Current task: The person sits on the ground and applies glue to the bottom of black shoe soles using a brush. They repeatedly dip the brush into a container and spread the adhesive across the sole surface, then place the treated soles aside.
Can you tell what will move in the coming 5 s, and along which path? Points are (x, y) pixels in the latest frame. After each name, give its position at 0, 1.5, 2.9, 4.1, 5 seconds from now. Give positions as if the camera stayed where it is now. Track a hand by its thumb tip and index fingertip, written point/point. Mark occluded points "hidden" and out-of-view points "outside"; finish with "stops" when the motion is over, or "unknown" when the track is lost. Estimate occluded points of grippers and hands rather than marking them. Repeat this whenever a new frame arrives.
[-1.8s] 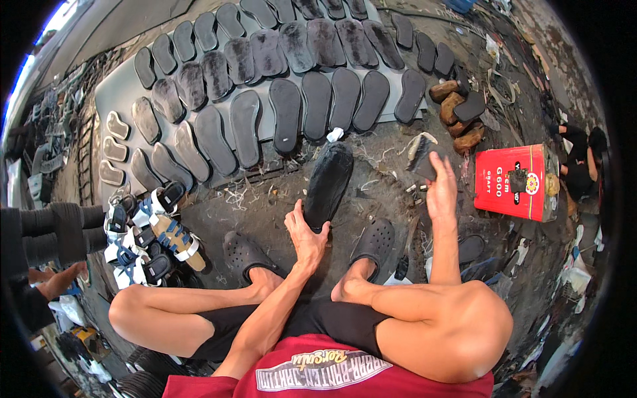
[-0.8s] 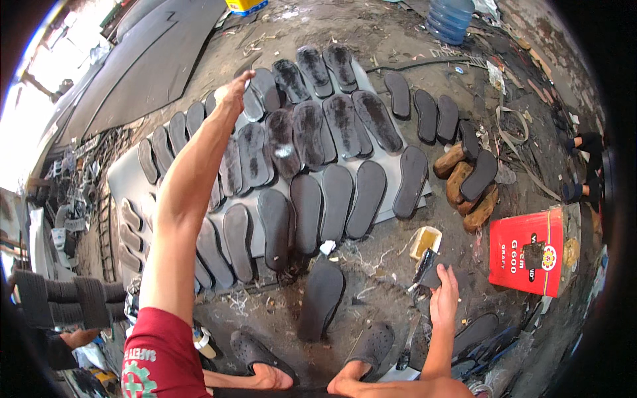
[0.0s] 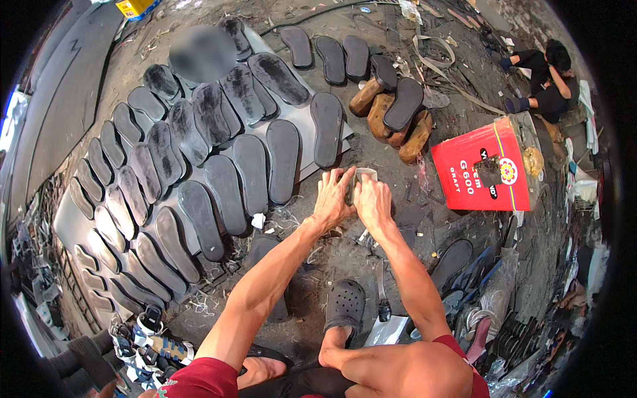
black shoe sole: (265, 261) (265, 261) (265, 261) (265, 261) (268, 282)
flat dark glue spreader: (353, 189) (259, 248) (273, 244) (273, 310) (382, 206)
left hand: (353, 207)/(349, 167) (295, 305)/(264, 297) (295, 298)/(259, 289) (257, 313)/(237, 303) (249, 299)/(253, 296)
right hand: (356, 183)/(363, 180) (266, 265)/(260, 262) (275, 238)/(267, 227) (280, 304)/(269, 300) (393, 201)/(391, 188)

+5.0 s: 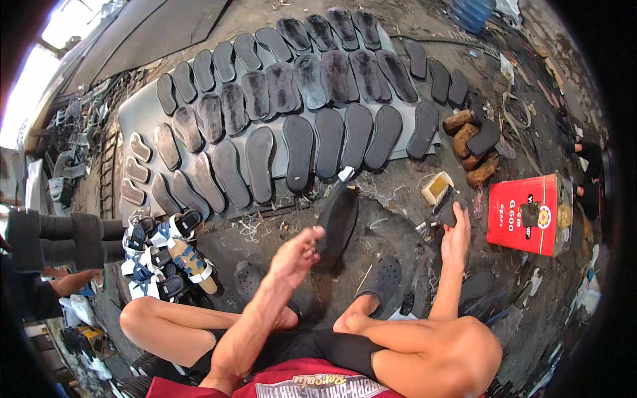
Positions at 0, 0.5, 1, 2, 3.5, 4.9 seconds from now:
black shoe sole: (336, 225) (268, 26) (275, 43) stops
flat dark glue spreader: (448, 206) (448, 207) (456, 193) (353, 189) (320, 218) (441, 201)
left hand: (319, 229)/(319, 231) (275, 28)/(258, 40) (329, 158)/(316, 147) (337, 266)/(319, 243) (335, 264)/(318, 240) (336, 262)/(316, 246)
right hand: (459, 203)/(458, 197) (462, 205)/(460, 201) (468, 190)/(467, 186) (351, 187)/(354, 181) (329, 217)/(321, 213) (454, 196)/(449, 194)

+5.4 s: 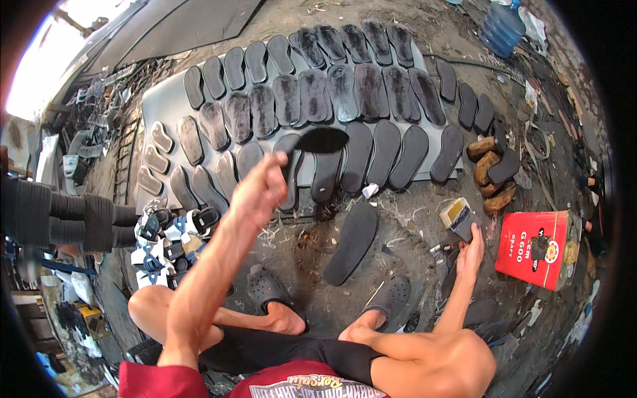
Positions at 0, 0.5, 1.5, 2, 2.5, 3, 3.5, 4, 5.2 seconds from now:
black shoe sole: (314, 141) (265, 47) (278, 56) stops
flat dark glue spreader: (463, 223) (469, 224) (448, 214) (459, 235) (429, 213) (375, 206) (362, 236) (343, 268) (364, 254)
left hand: (276, 152)/(284, 160) (280, 51)/(258, 61) (438, 234)/(452, 190) (429, 230)/(445, 189) (343, 279)/(323, 253) (348, 279)/(332, 253) (349, 279)/(330, 253) (325, 271)/(326, 252) (307, 261)/(293, 245)
right hand: (476, 224)/(472, 221) (484, 226)/(482, 225) (455, 209)/(457, 212) (461, 234)/(456, 237) (435, 211)/(430, 206) (375, 205)/(378, 196) (369, 249)/(365, 238) (352, 278)/(347, 266) (362, 259)/(362, 250)

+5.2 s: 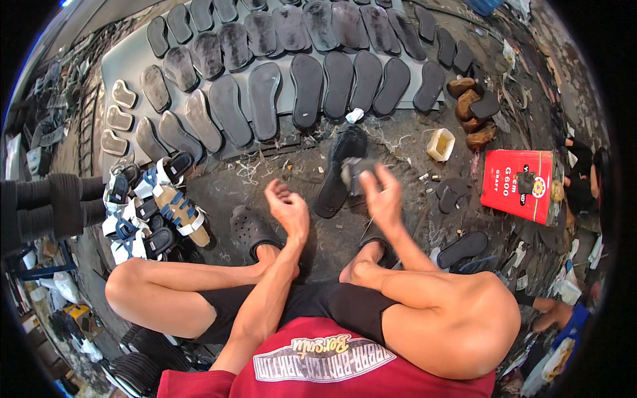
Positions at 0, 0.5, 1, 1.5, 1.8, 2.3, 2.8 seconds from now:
black shoe sole: (339, 171) (342, 163) (301, 139) outside outside stops
flat dark glue spreader: (358, 176) (396, 155) (380, 167) (355, 175) (372, 169) (358, 156) (331, 147)
left hand: (295, 193)/(277, 177) (337, 204)/(317, 179) (258, 119)/(263, 129) outside/(205, 1) (257, 34)/(246, 34) (338, 209)/(315, 180) (339, 208)/(321, 181)
right hand: (357, 182)/(355, 173) (405, 152)/(403, 144) (391, 164)/(388, 156) (369, 170)/(365, 164) (375, 160)/(372, 160) (360, 151)/(371, 144) (340, 147)/(332, 139)

